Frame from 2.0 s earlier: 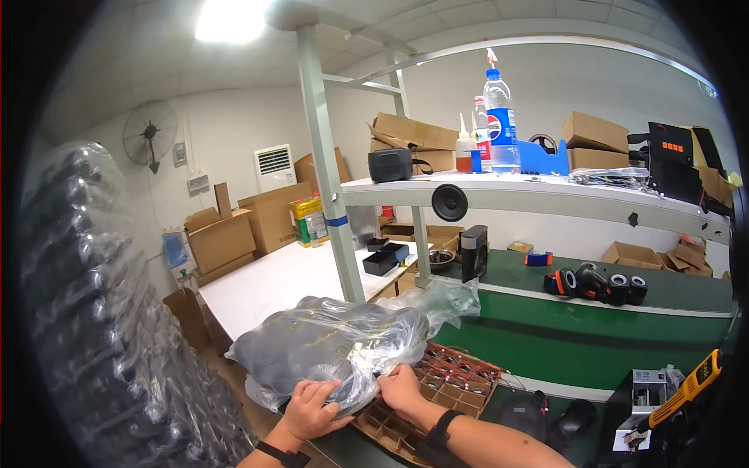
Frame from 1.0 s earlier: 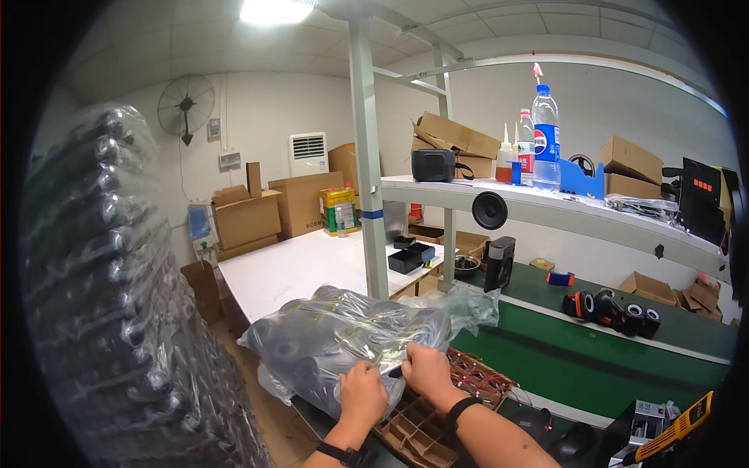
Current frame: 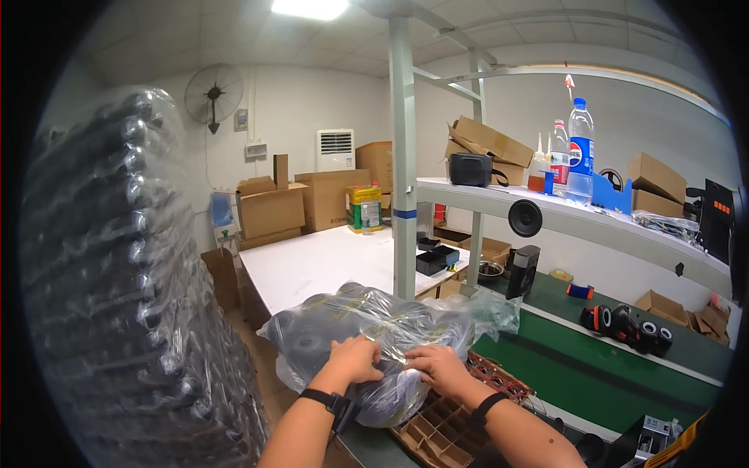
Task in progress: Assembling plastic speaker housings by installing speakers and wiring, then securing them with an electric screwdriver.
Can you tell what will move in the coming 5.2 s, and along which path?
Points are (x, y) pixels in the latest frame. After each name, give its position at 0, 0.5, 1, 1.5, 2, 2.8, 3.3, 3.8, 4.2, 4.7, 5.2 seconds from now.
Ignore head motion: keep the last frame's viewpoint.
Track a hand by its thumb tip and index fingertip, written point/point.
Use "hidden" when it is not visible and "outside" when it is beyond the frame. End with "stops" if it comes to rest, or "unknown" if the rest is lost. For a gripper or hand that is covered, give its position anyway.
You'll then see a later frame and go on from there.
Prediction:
black housing half with grille: hidden hidden hidden (382, 380) (382, 380) (373, 390) (385, 401) outside hidden hidden outside
strip of clear yellowish tape: hidden hidden hidden hidden hidden hidden hidden outside hidden hidden (495, 459)
left hand: (381, 378)/(375, 361) (386, 400)/(386, 384) (389, 384)/(384, 381) (361, 350)/(357, 347) (330, 346)/(325, 346) (360, 407)/(372, 397) (352, 425)/(354, 407) outside unknown
right hand: (419, 376)/(407, 368) (408, 385)/(416, 371) (401, 380)/(406, 368) (422, 388)/(415, 375) (423, 409)/(429, 405) (373, 396)/(386, 372) (401, 424)/(397, 376) outside unknown

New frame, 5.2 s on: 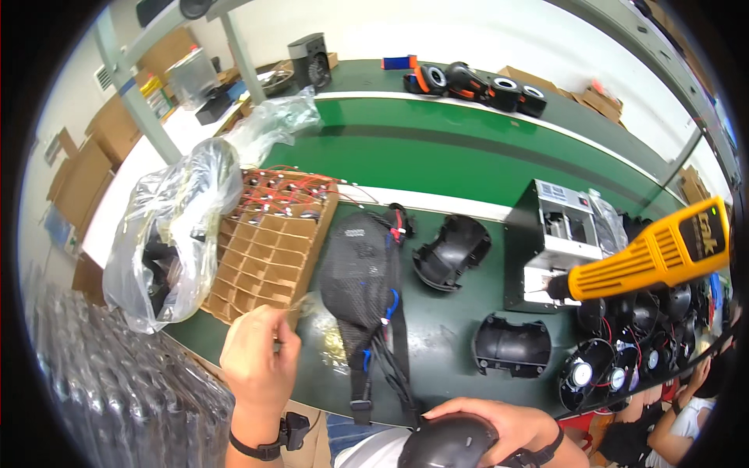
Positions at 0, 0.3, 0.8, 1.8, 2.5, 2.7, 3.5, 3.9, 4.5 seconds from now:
black housing half with grille: (448, 445) (447, 439) (463, 413) (492, 453) (484, 459) (482, 457) (467, 454) (482, 454) (466, 462)
strip of clear yellowish tape: (301, 308) (329, 352) hidden hidden hidden hidden hidden hidden hidden
left hand: (288, 333)/(290, 323) (323, 373)/(324, 362) outside/(440, 388) outside outside outside outside outside outside
right hand: outside/(430, 418) outside/(440, 411) (483, 431)/(456, 393) outside/(502, 415) outside/(475, 424) outside/(464, 423) outside/(461, 417) outside/(472, 415) outside/(459, 418)

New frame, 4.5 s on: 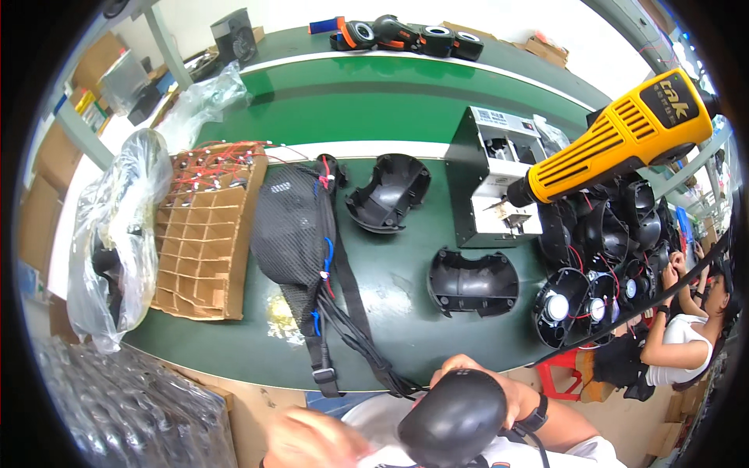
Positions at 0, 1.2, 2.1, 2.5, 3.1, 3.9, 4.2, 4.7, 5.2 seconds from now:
black housing half with grille: (453, 418) (511, 345) (446, 359) (480, 355) (476, 359) (447, 355) (442, 372) (464, 349) (457, 374)
plain black housing half: hidden (412, 367) (434, 221) (381, 263) stops
small speaker driver with red wire: hidden hidden hidden hidden hidden (268, 311) (397, 399) (452, 365) (452, 380)
left hand: outside (386, 363)/(404, 326) (444, 254)/(423, 190) (361, 357)/(342, 354) (243, 184)/(229, 188) (224, 302)/(255, 282) (380, 443)/(396, 356) (458, 386)/(450, 345) (460, 405)/(456, 369)
right hand: (509, 427)/(436, 371) (552, 329)/(477, 327) (469, 372)/(439, 333) (510, 372)/(458, 344) (487, 390)/(459, 351) (473, 348)/(430, 343) (469, 378)/(437, 340) (521, 371)/(469, 299) (503, 396)/(452, 333)

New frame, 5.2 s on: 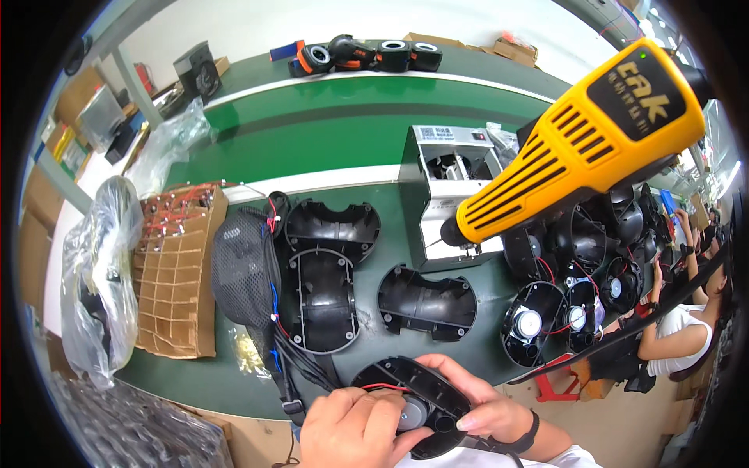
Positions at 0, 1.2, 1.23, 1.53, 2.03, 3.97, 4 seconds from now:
black housing half with grille: (417, 404) (419, 414) (418, 414) (416, 424) (408, 427) (515, 450) (525, 452)
left hand: (420, 435)/(403, 404) (413, 443)/(393, 415) (415, 439)/(394, 413) (400, 432)/(387, 410) (391, 441)/(382, 414) (559, 222)/(503, 91) (579, 209)/(525, 93)
right hand: (463, 426)/(413, 361) (439, 424)/(412, 371) (437, 426)/(412, 371) (429, 439)/(411, 374) (405, 443)/(405, 378) outside/(502, 418) outside/(517, 417)

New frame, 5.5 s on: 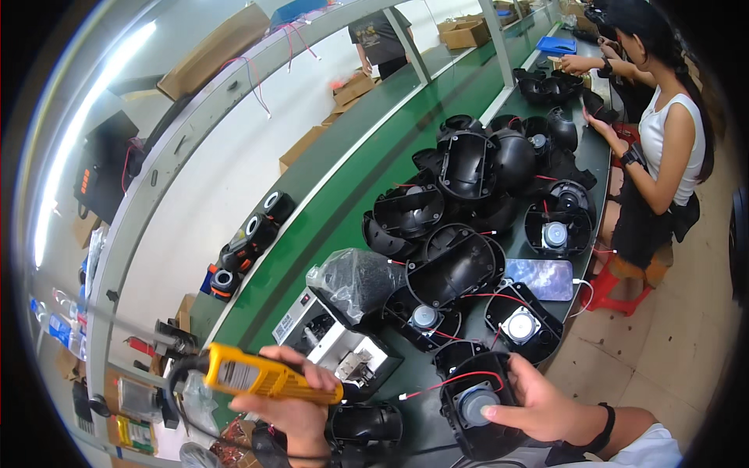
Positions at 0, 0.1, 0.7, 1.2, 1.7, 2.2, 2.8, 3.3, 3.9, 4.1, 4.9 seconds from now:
yellow electric screwdriver: (272, 377) (258, 396) (283, 381) (276, 385) (228, 436) (272, 419) (333, 441) (362, 425) (266, 339) (256, 401) (312, 424)
left hand: (226, 405)/(286, 355) (218, 427)/(279, 364) (243, 411)/(301, 357) (230, 427)/(298, 373) outside/(236, 411) (263, 467)/(295, 380) outside/(347, 416) (392, 460)/(382, 453) (217, 352)/(282, 324) (213, 429)/(265, 371) outside/(316, 394)
right hand: (485, 411)/(483, 362) (487, 407)/(486, 358) (483, 408)/(481, 355) (480, 407)/(479, 356) (469, 410)/(469, 357) unknown

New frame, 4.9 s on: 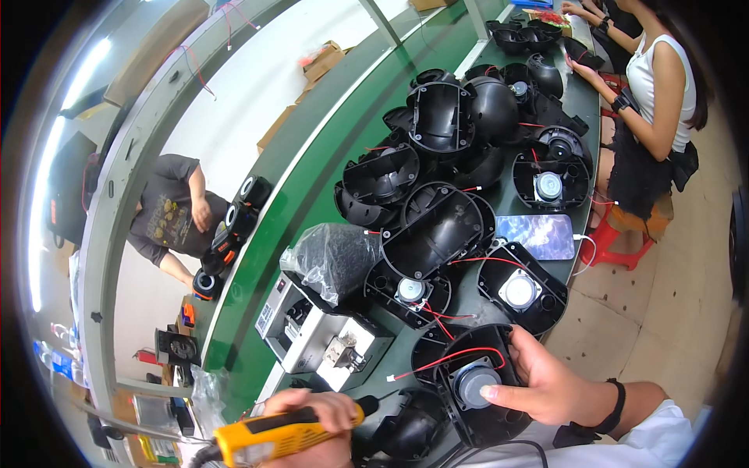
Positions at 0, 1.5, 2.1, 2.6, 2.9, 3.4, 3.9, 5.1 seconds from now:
yellow electric screwdriver: (287, 431) (351, 437) (227, 352) (261, 454) (312, 441) (254, 398) (309, 434) (343, 432)
left hand: outside/(294, 394) (357, 467)/(354, 438) (183, 371)/(235, 326) outside/(275, 427) outside/(320, 432) (216, 428)/(260, 367) outside/(318, 416) (371, 431)/(359, 387)
right hand: (485, 392)/(480, 334) (489, 392)/(483, 332) (493, 405)/(489, 336) (482, 388)/(477, 326) (471, 388)/(468, 329) (473, 386)/(468, 328) unknown

